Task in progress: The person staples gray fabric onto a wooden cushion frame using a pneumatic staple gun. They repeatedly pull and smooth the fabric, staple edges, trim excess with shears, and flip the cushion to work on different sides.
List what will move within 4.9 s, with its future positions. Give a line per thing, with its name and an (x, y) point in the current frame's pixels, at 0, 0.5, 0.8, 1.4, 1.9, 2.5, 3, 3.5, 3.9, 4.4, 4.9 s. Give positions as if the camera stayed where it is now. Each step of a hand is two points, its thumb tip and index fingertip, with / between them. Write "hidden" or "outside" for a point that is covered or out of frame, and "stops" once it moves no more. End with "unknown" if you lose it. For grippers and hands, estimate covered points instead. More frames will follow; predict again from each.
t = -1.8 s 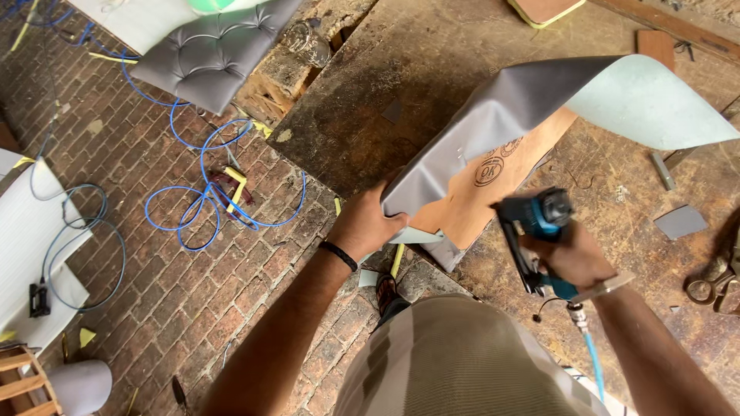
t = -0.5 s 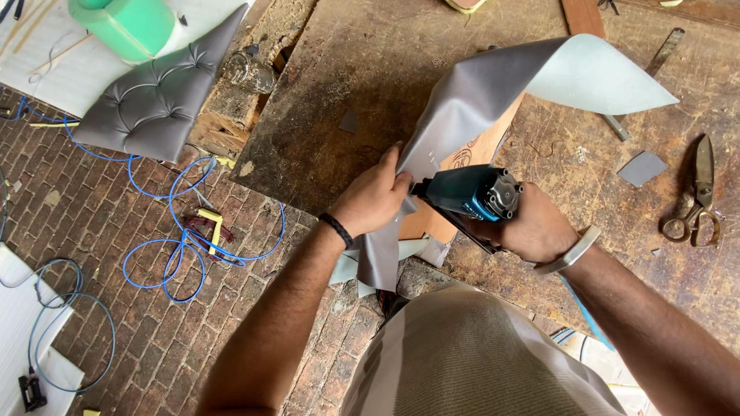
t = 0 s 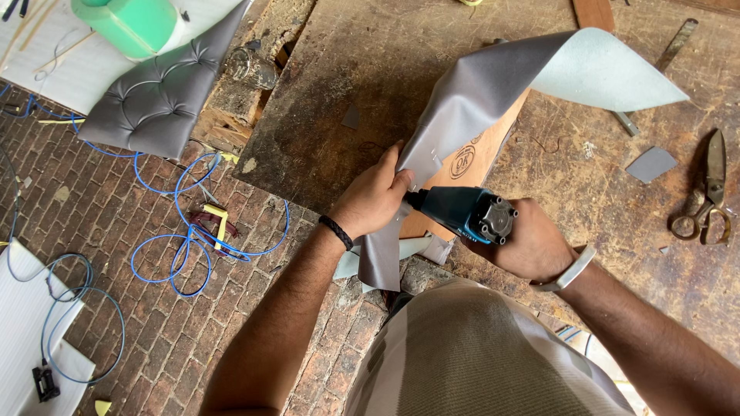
gray upholstered wooden cushion panel: (462, 150) (460, 154) (459, 152) (447, 145) (436, 145) (423, 156) (435, 149) (437, 147) (432, 158) stops
blue pneumatic staple gun: (468, 215) (487, 204) (490, 193) (510, 226) (512, 228) (586, 246) stops
large brass-handled shears: (709, 196) (709, 196) (709, 196) (709, 196) (709, 196) (717, 176) (670, 179) (444, 252) (408, 255) (407, 260) (413, 255)
left hand: (409, 172)/(396, 144) (396, 156)/(408, 142) (394, 155)/(408, 145) (381, 194)/(380, 184) (343, 167)/(322, 139) (355, 221)/(334, 214) (357, 252)/(353, 243) (371, 267)/(370, 263) (377, 274)/(377, 269) stops
right hand: (467, 240)/(480, 228) (479, 229)/(485, 211) (485, 224)/(493, 202) (504, 250)/(519, 251) (513, 253)/(523, 226) (658, 225)/(681, 215) (626, 190)/(635, 210) (495, 251)/(509, 250) (458, 232)/(475, 239) (457, 249)/(479, 246) (461, 252)/(474, 253)

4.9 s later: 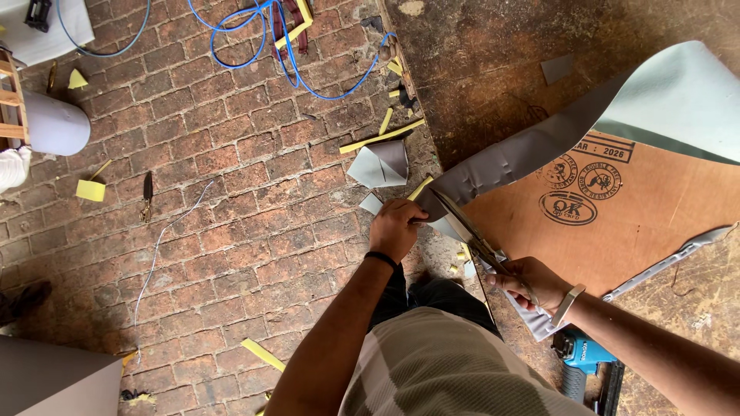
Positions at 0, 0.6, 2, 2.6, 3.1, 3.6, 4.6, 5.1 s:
gray upholstered wooden cushion panel: (592, 191) (584, 201) (628, 214) outside outside hidden hidden outside
large brass-handled shears: (480, 245) (497, 179) (469, 91) (510, 93) (570, 94) stops
left hand: (420, 220)/(422, 216) (423, 192)/(414, 191) (468, 221)/(456, 217) (649, 362)/(674, 352) outside unknown
right hand: (493, 279)/(498, 290) (541, 195)/(542, 156) (465, 130)/(471, 122) (675, 368)/(719, 346) outside unknown

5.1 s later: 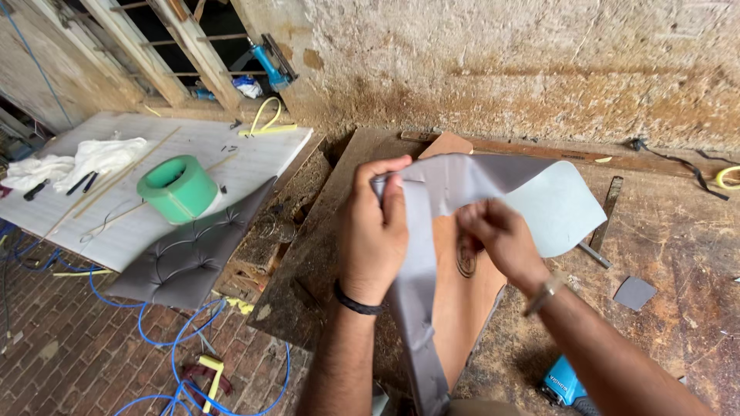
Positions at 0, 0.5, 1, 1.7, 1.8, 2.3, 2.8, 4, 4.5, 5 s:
gray upholstered wooden cushion panel: (462, 254) (435, 254) (425, 255) (412, 275) (416, 275) (421, 260) (399, 255) (393, 245) (416, 246) (502, 274)
blue pneumatic staple gun: (569, 386) (569, 363) (538, 275) (397, 211) (400, 207) (405, 263) (354, 248) (425, 298) (498, 292) (666, 389)
left hand: (396, 178)/(395, 160) (353, 186)/(354, 172) (358, 189)/(355, 176) (355, 196)/(355, 179) (356, 196)/(358, 181) (351, 242)/(375, 232) (360, 261)/(328, 235) (318, 267)/(343, 229) (379, 252)/(366, 235) (432, 330)/(439, 294)
right hand: (466, 222)/(467, 237) (577, 386)/(581, 355) (554, 292)/(570, 262) (475, 227)/(504, 208) (478, 220)/(513, 200) (479, 268)/(458, 218) (419, 253)/(414, 219) (467, 314)/(432, 272) (502, 316)/(520, 305) (664, 410)/(667, 385)

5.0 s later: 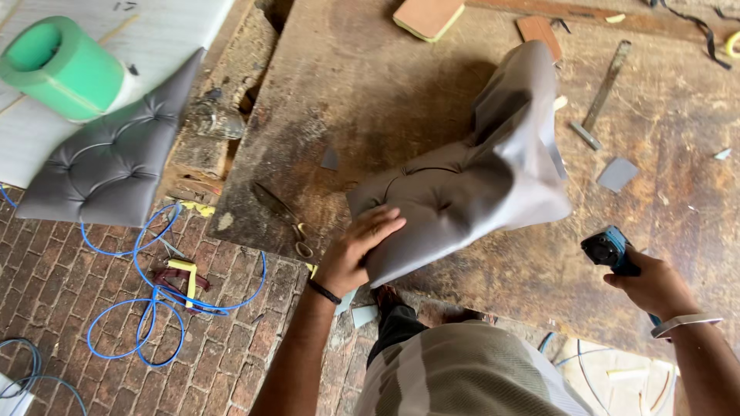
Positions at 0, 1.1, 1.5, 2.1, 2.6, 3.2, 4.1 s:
gray upholstered wooden cushion panel: (468, 191) (483, 200) (445, 212) (475, 206) (466, 210) stops
blue pneumatic staple gun: (615, 257) (651, 243) (653, 250) stops
left hand: (391, 257)/(396, 223) (485, 292)/(474, 247) (388, 295)/(389, 264) (451, 188)/(451, 176) (482, 190)/(479, 179) (492, 202)/(499, 173) (369, 223)/(338, 213)
right hand: (608, 279)/(617, 255) (651, 261)/(673, 226) (648, 178)/(639, 170) (602, 173)/(614, 142) (598, 210)/(603, 208) (558, 154)/(572, 161) (566, 152)/(572, 158)

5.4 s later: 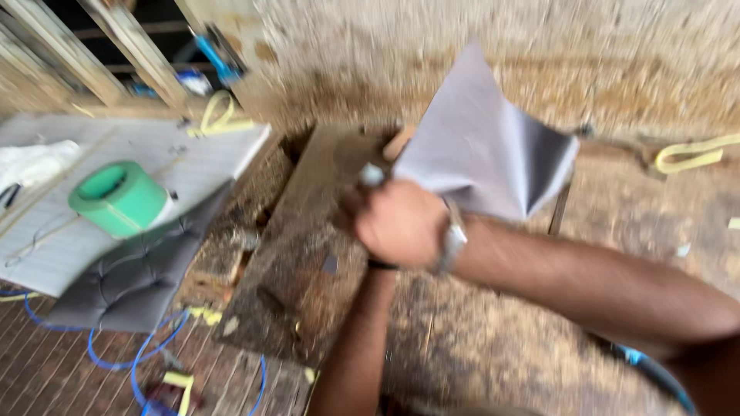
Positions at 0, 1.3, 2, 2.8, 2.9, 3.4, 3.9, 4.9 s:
gray upholstered wooden cushion panel: (474, 156) (515, 222) (518, 217) (519, 221) (518, 221) (516, 212) (530, 220) (530, 217)
blue pneumatic staple gun: (636, 361) (636, 361) (636, 361) (636, 361) (636, 361) (636, 361) (674, 304) (575, 330)
left hand: (405, 210)/(381, 192) (515, 316)/(516, 319) (535, 300)/(531, 289) (522, 331)/(538, 289) (522, 340)/(535, 292) (526, 331)/(536, 300) (528, 325)/(541, 299) (536, 328)/(547, 302)
right hand: (367, 228)/(357, 220) (538, 342)/(528, 344) (530, 342)/(526, 353) (528, 328)/(522, 334) (530, 325)/(520, 332) (570, 327)/(565, 324) (662, 317)/(695, 298) (597, 334)/(570, 318)

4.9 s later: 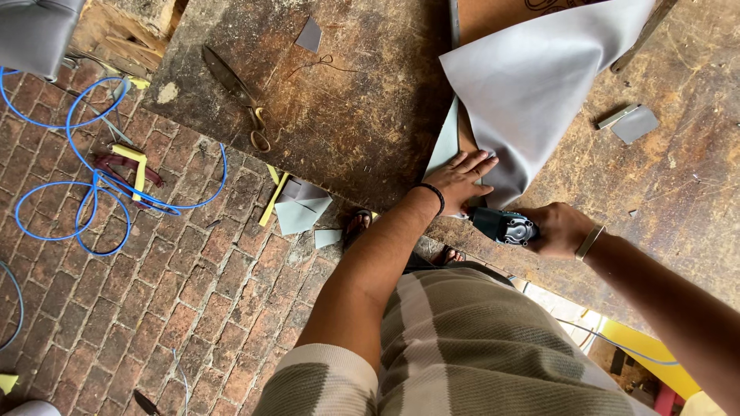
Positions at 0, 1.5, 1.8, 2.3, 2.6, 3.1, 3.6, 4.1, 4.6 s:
gray upholstered wooden cushion panel: (526, 75) (528, 76) (522, 83) (516, 91) (506, 83) (526, 74) outside outside (382, 83)
blue pneumatic staple gun: (506, 225) (509, 224) (577, 229) (616, 259) (623, 259) (690, 321) stops
left hand: (465, 217)/(492, 191) (469, 199)/(486, 189) (463, 181)/(489, 181) (451, 238)/(455, 239) (446, 219)/(452, 222) (463, 217)/(466, 220) (433, 161)/(432, 118) (426, 75)/outside (379, 129)/(381, 87)
right hand: (526, 237)/(507, 215) (523, 235)/(509, 214) (579, 252)/(579, 221) (573, 271)/(603, 242) (568, 270)/(600, 240) (563, 249)/(592, 213) outside outside (498, 257)/(489, 247)

